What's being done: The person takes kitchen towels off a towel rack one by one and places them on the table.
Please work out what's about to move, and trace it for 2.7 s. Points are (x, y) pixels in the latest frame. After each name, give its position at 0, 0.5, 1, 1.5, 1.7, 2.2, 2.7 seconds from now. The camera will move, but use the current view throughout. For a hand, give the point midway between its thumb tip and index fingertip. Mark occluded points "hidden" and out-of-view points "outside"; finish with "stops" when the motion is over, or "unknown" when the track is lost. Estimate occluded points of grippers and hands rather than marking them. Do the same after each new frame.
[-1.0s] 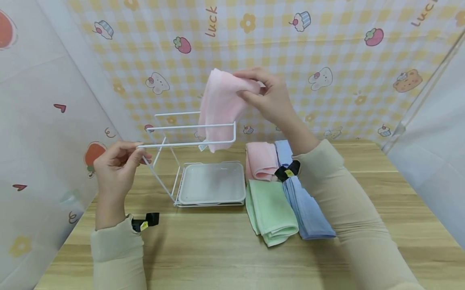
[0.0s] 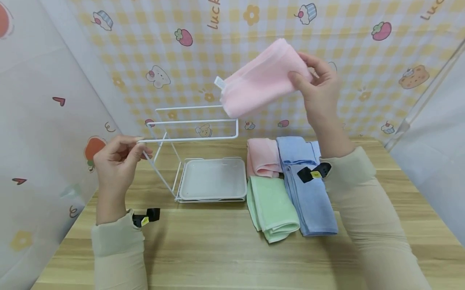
pink towel with white tag: (263, 79) (289, 95) (321, 127) (342, 165) (348, 176) (370, 199) (356, 207)
right hand: (290, 62) (314, 72) (340, 100) (356, 136) (359, 147) (379, 163) (353, 175)

